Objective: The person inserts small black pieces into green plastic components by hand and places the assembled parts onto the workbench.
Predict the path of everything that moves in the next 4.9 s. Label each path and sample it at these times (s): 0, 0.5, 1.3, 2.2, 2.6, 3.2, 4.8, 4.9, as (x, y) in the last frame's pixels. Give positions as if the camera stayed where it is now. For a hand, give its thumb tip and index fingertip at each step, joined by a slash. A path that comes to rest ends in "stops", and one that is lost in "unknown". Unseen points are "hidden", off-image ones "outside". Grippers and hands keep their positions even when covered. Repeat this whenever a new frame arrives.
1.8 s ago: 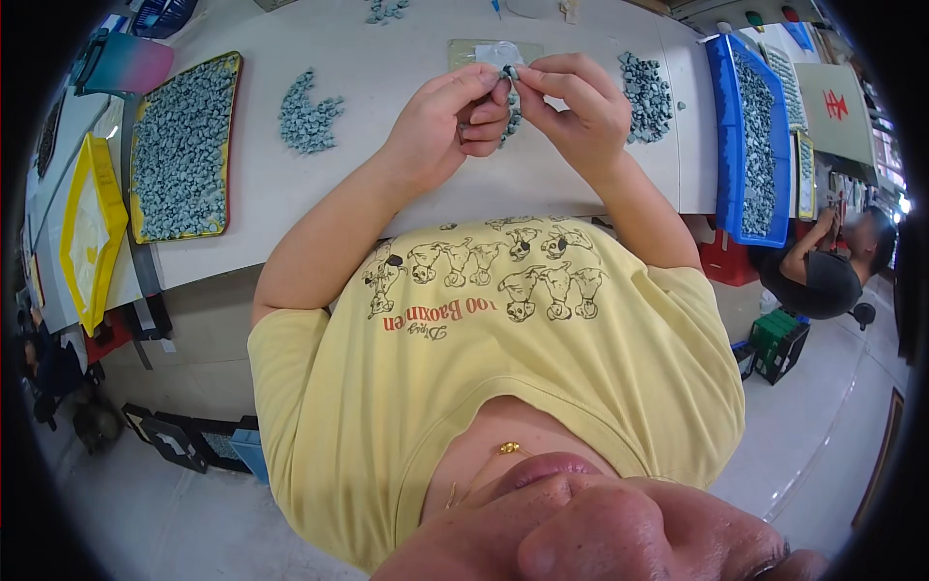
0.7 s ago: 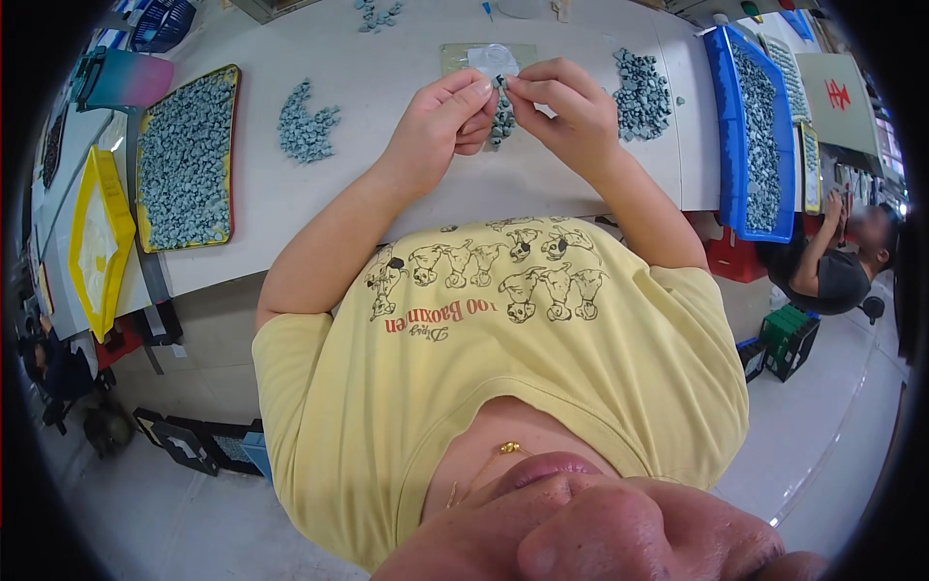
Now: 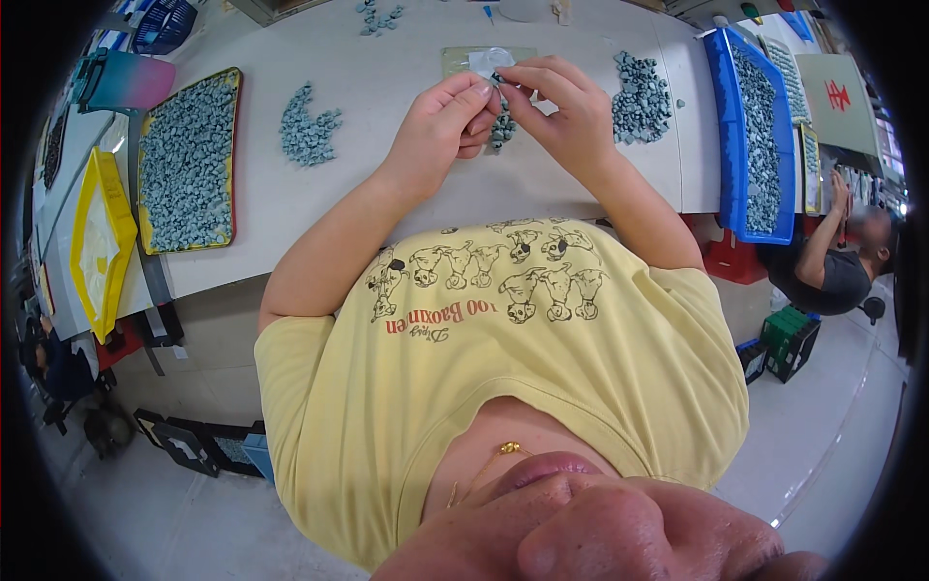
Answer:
small green plastic component with black insert: hidden hidden hidden hidden hidden (597, 88) (514, 59) (511, 58)
left hand: (484, 86)/(489, 109) (478, 86)/(486, 106) (475, 85)/(483, 106) (485, 91)/(492, 110) (491, 99)/(489, 125) (479, 105)/(492, 97) stops
right hand: (513, 90)/(504, 73) (514, 88)/(504, 72) (510, 92)/(504, 76) (512, 90)/(504, 72) (540, 85)/(532, 69) (598, 96)/(595, 81) (528, 73)/(524, 62) (528, 74)/(522, 61)

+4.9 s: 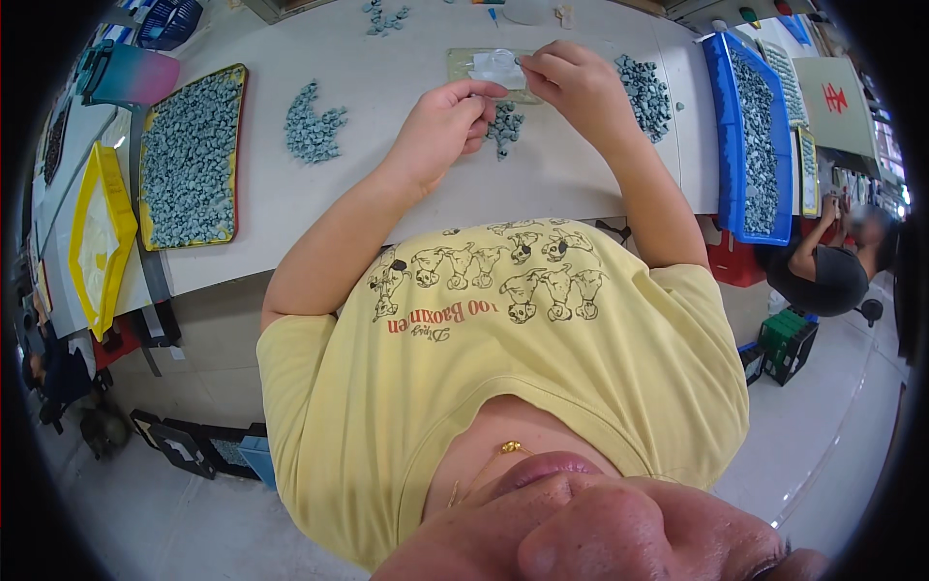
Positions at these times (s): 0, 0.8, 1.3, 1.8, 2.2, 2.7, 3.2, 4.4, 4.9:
small green plastic component with black insert: (518, 60) (511, 59) (498, 80) (497, 82) (499, 81) (496, 84) hidden (509, 79) (500, 87)
left hand: (483, 105)/(503, 104) (483, 92)/(497, 88) (472, 74)/(477, 108) (481, 84)/(491, 106) (482, 88)/(470, 117) (479, 83)/(484, 110) (482, 84)/(485, 103) (480, 82)/(473, 104) (477, 92)/(467, 115)
right hand: (534, 75)/(529, 63) (524, 74)/(523, 62) (509, 92)/(510, 81) stops

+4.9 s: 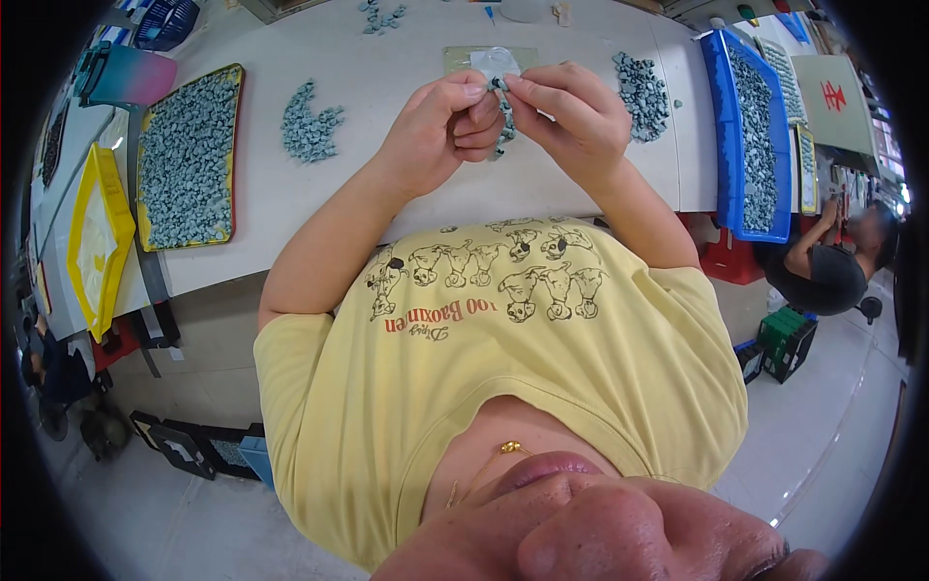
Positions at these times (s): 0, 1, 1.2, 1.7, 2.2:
left hand: (474, 87)/(463, 111) (486, 97)/(481, 118) (493, 97)/(490, 124) (485, 92)/(472, 120) (470, 104)/(457, 122)
right hand: (518, 92)/(519, 82) (515, 101)/(508, 82) (515, 102)/(507, 83) (513, 103)/(506, 91) (543, 82)/(537, 66)

